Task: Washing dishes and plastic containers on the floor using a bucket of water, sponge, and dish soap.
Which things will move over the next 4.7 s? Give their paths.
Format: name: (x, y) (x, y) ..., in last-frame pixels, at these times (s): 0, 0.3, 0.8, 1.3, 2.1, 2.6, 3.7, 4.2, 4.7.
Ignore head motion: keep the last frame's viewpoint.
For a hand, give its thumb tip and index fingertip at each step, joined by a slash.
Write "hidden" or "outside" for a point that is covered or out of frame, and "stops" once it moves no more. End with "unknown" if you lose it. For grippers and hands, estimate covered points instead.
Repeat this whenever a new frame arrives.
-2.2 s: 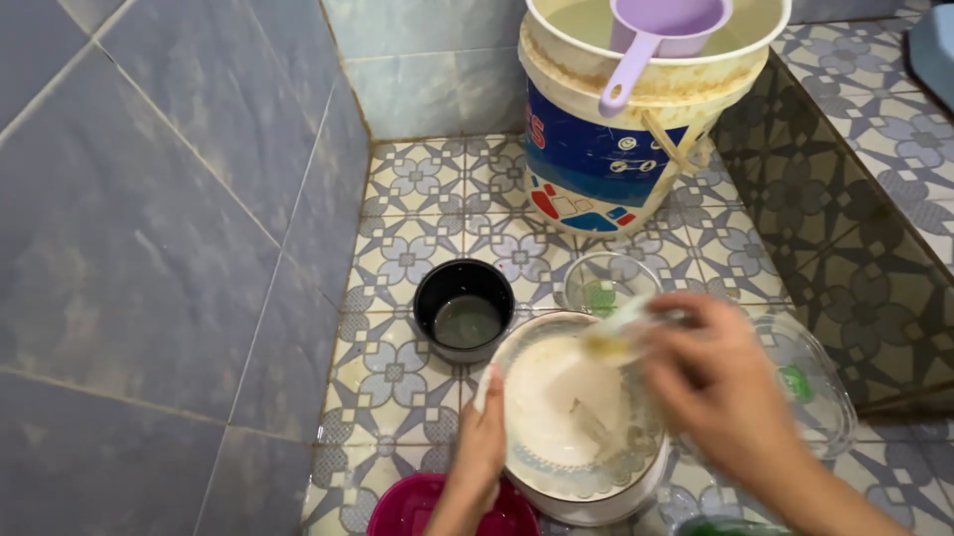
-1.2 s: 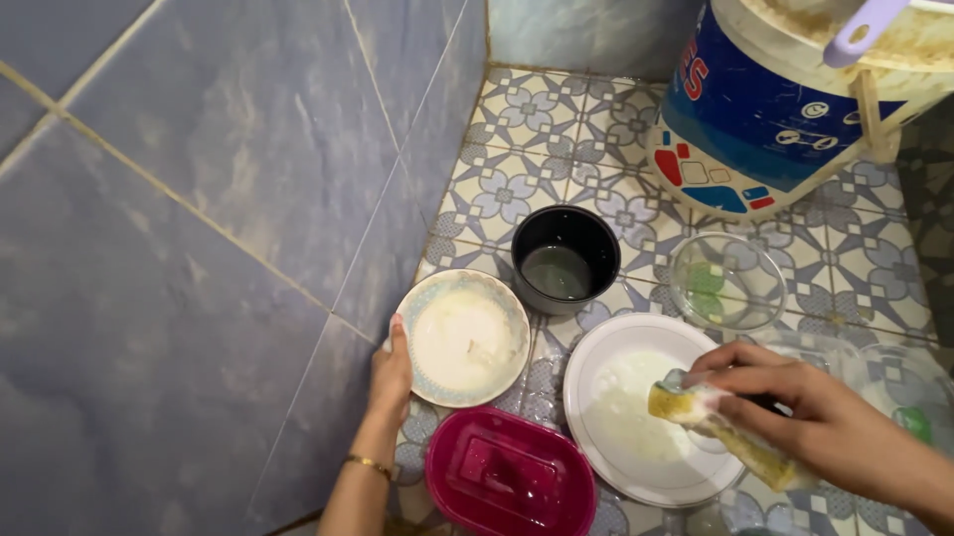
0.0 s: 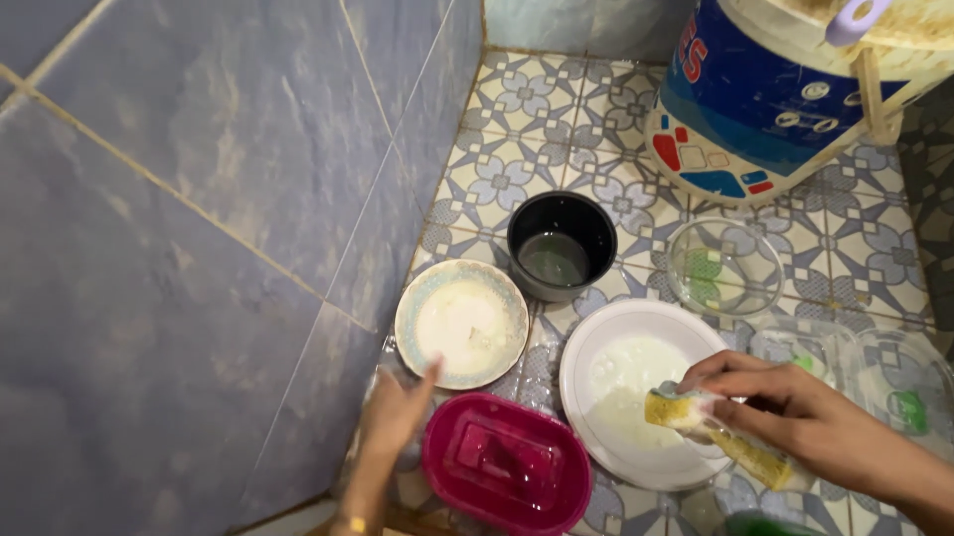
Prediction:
yellow and green sponge: (686, 411) (653, 430) (578, 419) (599, 409) (623, 425) (612, 413) (633, 394) (644, 395) (684, 275)
pink plastic container: (507, 463) (500, 465) (593, 466) (676, 468) (675, 435) (675, 433) (673, 402) (684, 384) (664, 319)
left hand: (435, 369)/(383, 372) (433, 433)/(429, 432) (510, 402)/(520, 391) (572, 373)/(581, 390) (571, 362)/(585, 352) (576, 360)/(578, 347) (570, 340)/(596, 347) (572, 325)/(572, 312) (575, 296)/(582, 280)
right hand: (711, 406)/(688, 412) (670, 424)/(652, 430) (612, 472)/(577, 443) (635, 470)/(591, 419) (652, 493)/(615, 467) (630, 472)/(605, 426) (644, 440)/(631, 392) (682, 426)/(654, 389) (683, 313)/(675, 295)

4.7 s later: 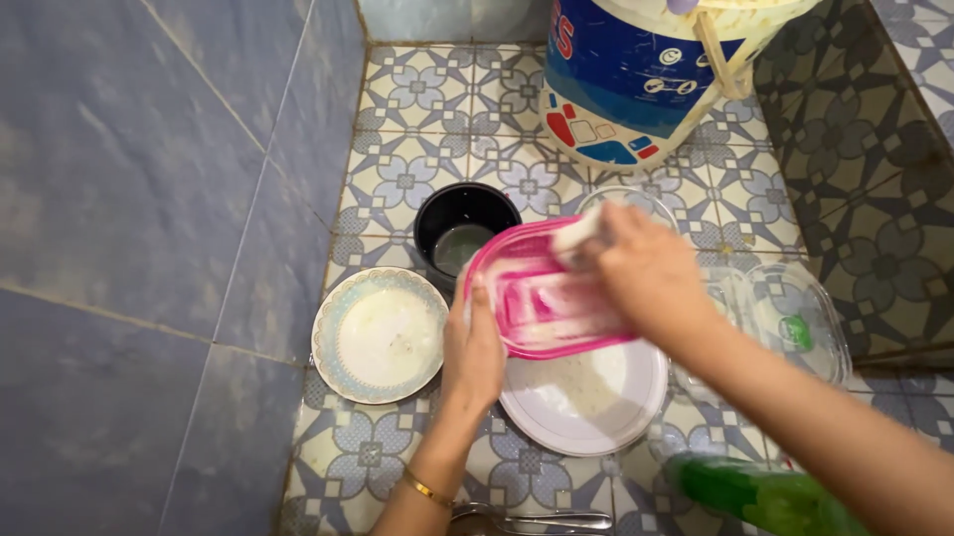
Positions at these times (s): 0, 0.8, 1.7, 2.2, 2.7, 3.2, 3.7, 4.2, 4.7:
yellow and green sponge: (583, 240) (565, 329) (590, 238) (575, 329) (557, 286) (618, 287) (570, 272) (610, 325) (539, 286)
pink plastic container: (563, 289) (611, 314) (597, 272) (608, 298) (607, 290) (588, 304) (609, 294) (588, 297) (600, 291)
left hand: (480, 280)/(489, 261) (523, 286)/(521, 262) (511, 270)/(513, 256) (521, 275)/(522, 255) (528, 283)/(521, 269) (508, 284)/(503, 269) (525, 273)/(532, 265) (503, 270)/(504, 253) (512, 285)/(519, 275)
right hand: (587, 277)/(578, 260) (564, 308)/(547, 304) (601, 266)/(592, 256) (584, 330)/(559, 321) (572, 270)/(559, 262) (632, 329)/(635, 308) (593, 295)/(574, 273) (641, 333)/(630, 322) (559, 277)/(552, 256)

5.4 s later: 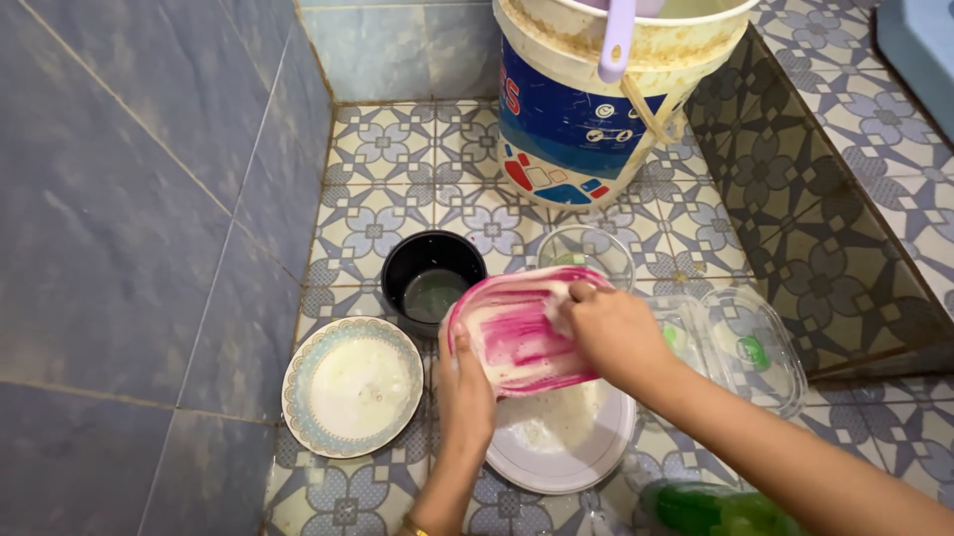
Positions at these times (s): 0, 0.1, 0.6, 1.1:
yellow and green sponge: (562, 308) (566, 326) (516, 335) (579, 325)
pink plastic container: (537, 331) (539, 334) (567, 334) (538, 329)
left hand: (457, 327)/(470, 310) (464, 327)/(459, 307) (491, 340)/(483, 328) (464, 320)/(464, 298)
right hand: (572, 324)/(564, 312) (572, 338)/(577, 327) (525, 335)/(512, 331) (585, 319)/(581, 299)

